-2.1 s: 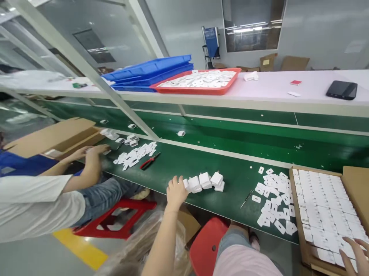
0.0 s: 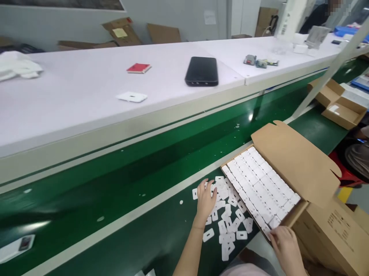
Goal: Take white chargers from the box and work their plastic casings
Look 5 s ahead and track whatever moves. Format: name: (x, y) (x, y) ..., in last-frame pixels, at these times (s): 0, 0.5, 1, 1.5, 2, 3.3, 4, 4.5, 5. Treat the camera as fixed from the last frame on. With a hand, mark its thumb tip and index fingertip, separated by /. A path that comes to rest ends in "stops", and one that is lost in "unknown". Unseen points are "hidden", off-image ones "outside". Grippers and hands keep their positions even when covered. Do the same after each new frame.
white charger: (273, 232) (272, 220) (272, 220) (272, 220) (272, 220) (272, 220) (272, 220) hidden hidden
left hand: (214, 187)/(216, 182) (227, 171)/(224, 166) (231, 167)/(225, 162) (229, 165)/(224, 162) (231, 164)/(227, 161) (239, 158)/(236, 155) (237, 158)/(235, 155) (228, 176)/(224, 174) (243, 139)/(239, 132)
right hand: (269, 233)/(270, 237) (275, 218)/(275, 228) (320, 221)/(313, 219) (304, 200)/(297, 201) (251, 151)/(249, 147) (251, 150)/(245, 151) (260, 148)/(252, 145) unknown

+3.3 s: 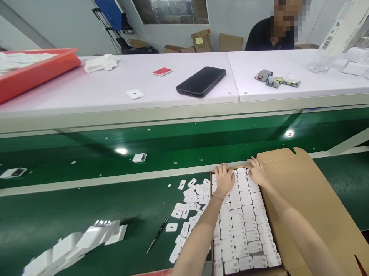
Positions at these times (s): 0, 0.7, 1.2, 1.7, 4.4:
cardboard box of chargers: (245, 222) (244, 222) (242, 221) (246, 223) (226, 224)
left hand: (234, 174)/(232, 170) (231, 173)/(230, 169) (213, 187)/(211, 183) (240, 157)/(241, 149) (219, 177)/(223, 167)
right hand: (250, 172)/(245, 169) (259, 175)/(252, 167) unknown

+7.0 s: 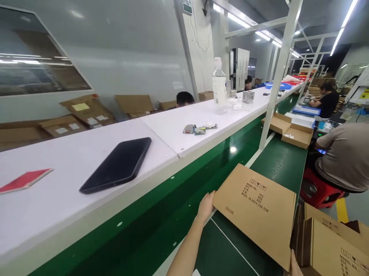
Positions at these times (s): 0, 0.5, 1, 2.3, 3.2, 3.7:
cardboard box of chargers: (257, 209) (258, 212) (256, 210) (247, 199) (259, 194) (260, 195)
left hand: (219, 198)/(217, 191) (221, 201)/(219, 198) (220, 201)/(219, 197) (218, 203)/(217, 188) (220, 196)/(235, 182) (219, 194)/(235, 182)

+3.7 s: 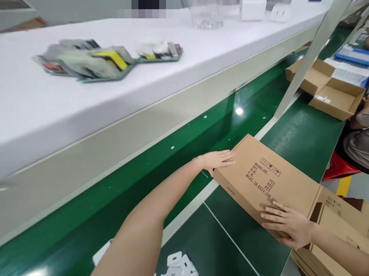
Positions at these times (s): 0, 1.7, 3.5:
cardboard box of chargers: (266, 186) hidden (261, 172)
left hand: (213, 174)/(235, 163) outside (194, 156)/(194, 153)

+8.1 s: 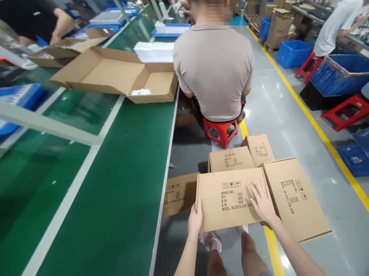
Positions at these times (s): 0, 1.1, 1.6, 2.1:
left hand: (202, 201)/(200, 200) outside unknown

